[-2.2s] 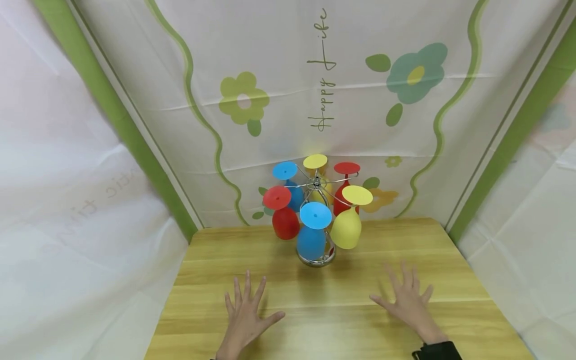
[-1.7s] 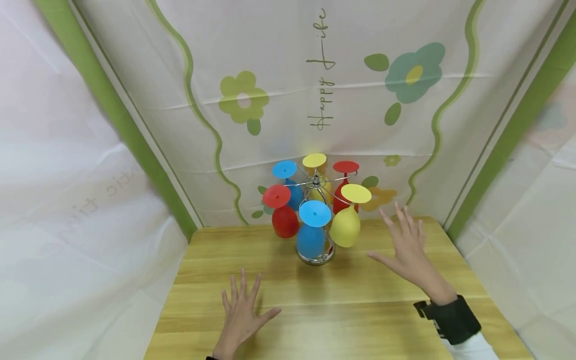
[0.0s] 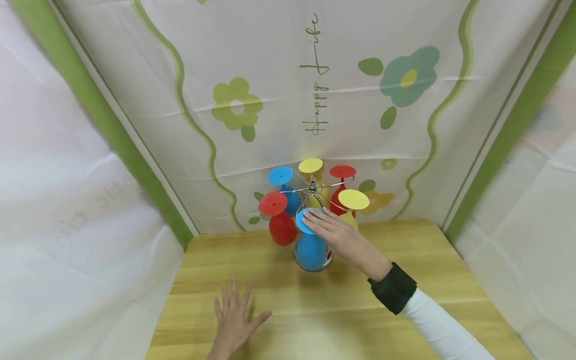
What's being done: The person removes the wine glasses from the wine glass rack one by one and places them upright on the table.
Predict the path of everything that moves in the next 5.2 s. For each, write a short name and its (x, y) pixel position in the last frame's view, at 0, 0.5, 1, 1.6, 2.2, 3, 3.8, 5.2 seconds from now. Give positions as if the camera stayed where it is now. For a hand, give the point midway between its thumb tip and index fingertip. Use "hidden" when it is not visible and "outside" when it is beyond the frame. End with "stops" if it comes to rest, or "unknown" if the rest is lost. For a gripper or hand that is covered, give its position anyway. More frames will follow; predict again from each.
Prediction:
blue plastic wine glass: (311, 245) (298, 243) (314, 235) (337, 264) (342, 285) (339, 277) (315, 282) (291, 286)
left hand: (259, 300) (258, 298) (256, 299) (250, 297) (253, 301) (262, 296) (283, 287) (288, 288)
right hand: (313, 235) (298, 220) (311, 215) (336, 249) (359, 249) (369, 258) (340, 274) (328, 285)

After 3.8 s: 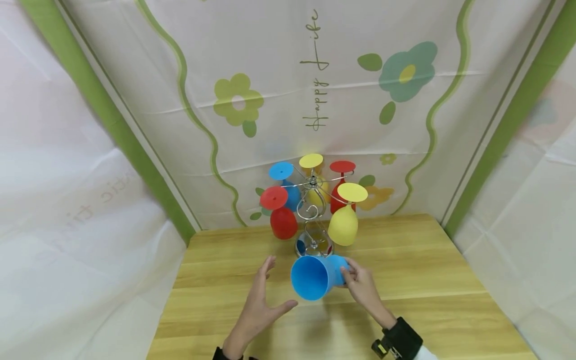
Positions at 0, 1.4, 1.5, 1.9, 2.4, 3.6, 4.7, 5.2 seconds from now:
blue plastic wine glass: (316, 276) (292, 279) (281, 271) (242, 257) (221, 256) stops
left hand: (284, 279) (289, 280) (278, 273) (235, 260) (215, 256) stops
right hand: (340, 267) (328, 278) (330, 278) (342, 279) (365, 276) (399, 226) (344, 200) (348, 200)

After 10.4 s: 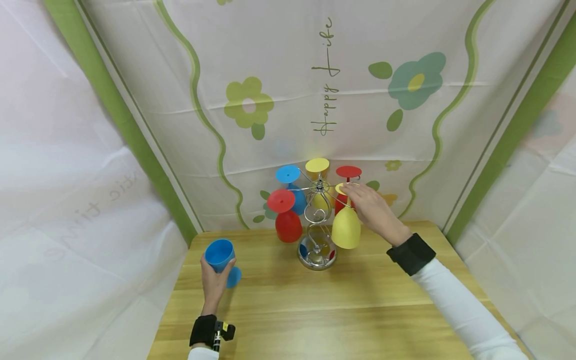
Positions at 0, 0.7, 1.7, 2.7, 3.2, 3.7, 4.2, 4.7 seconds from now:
yellow plastic wine glass: (347, 222) (359, 224) (382, 244) (373, 261) (365, 262) (362, 271) (350, 273) (344, 277)
right hand: (350, 196) (364, 196) (391, 215) (403, 237) (396, 255) (388, 270) (372, 280) (366, 283)

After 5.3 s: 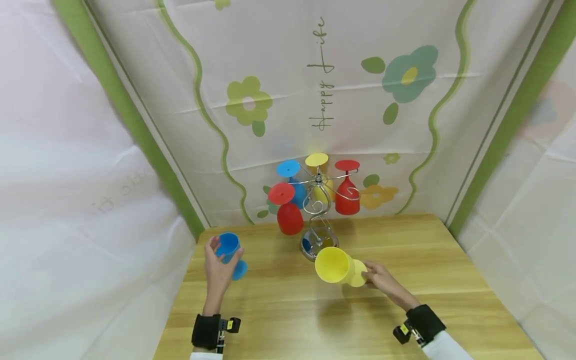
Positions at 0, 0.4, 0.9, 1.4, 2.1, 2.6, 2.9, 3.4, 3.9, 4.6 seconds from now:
yellow plastic wine glass: (337, 267) (329, 261) (309, 256) (306, 258) (303, 260) (289, 257) (272, 255) (236, 266) (222, 277) (215, 277)
left hand: (226, 245) (259, 240) (290, 250) (302, 261) (302, 260) (288, 259) (270, 258) (233, 269) (219, 279) (212, 279)
right hand: (360, 272) (348, 268) (325, 262) (321, 267) (320, 268) (327, 264) (336, 262) (346, 261) (351, 261) (359, 262)

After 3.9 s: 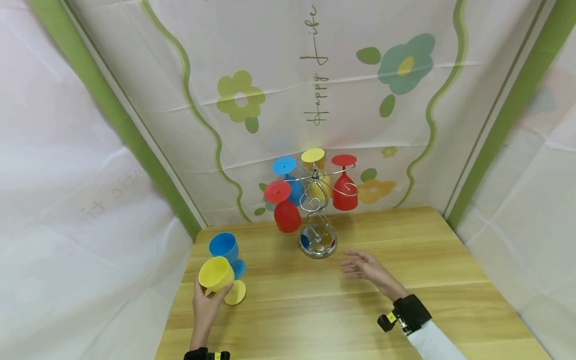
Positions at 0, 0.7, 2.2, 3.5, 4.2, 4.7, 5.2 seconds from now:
right hand: (350, 258) (358, 258) (368, 187) (296, 175) (278, 192) (274, 198) (276, 197)

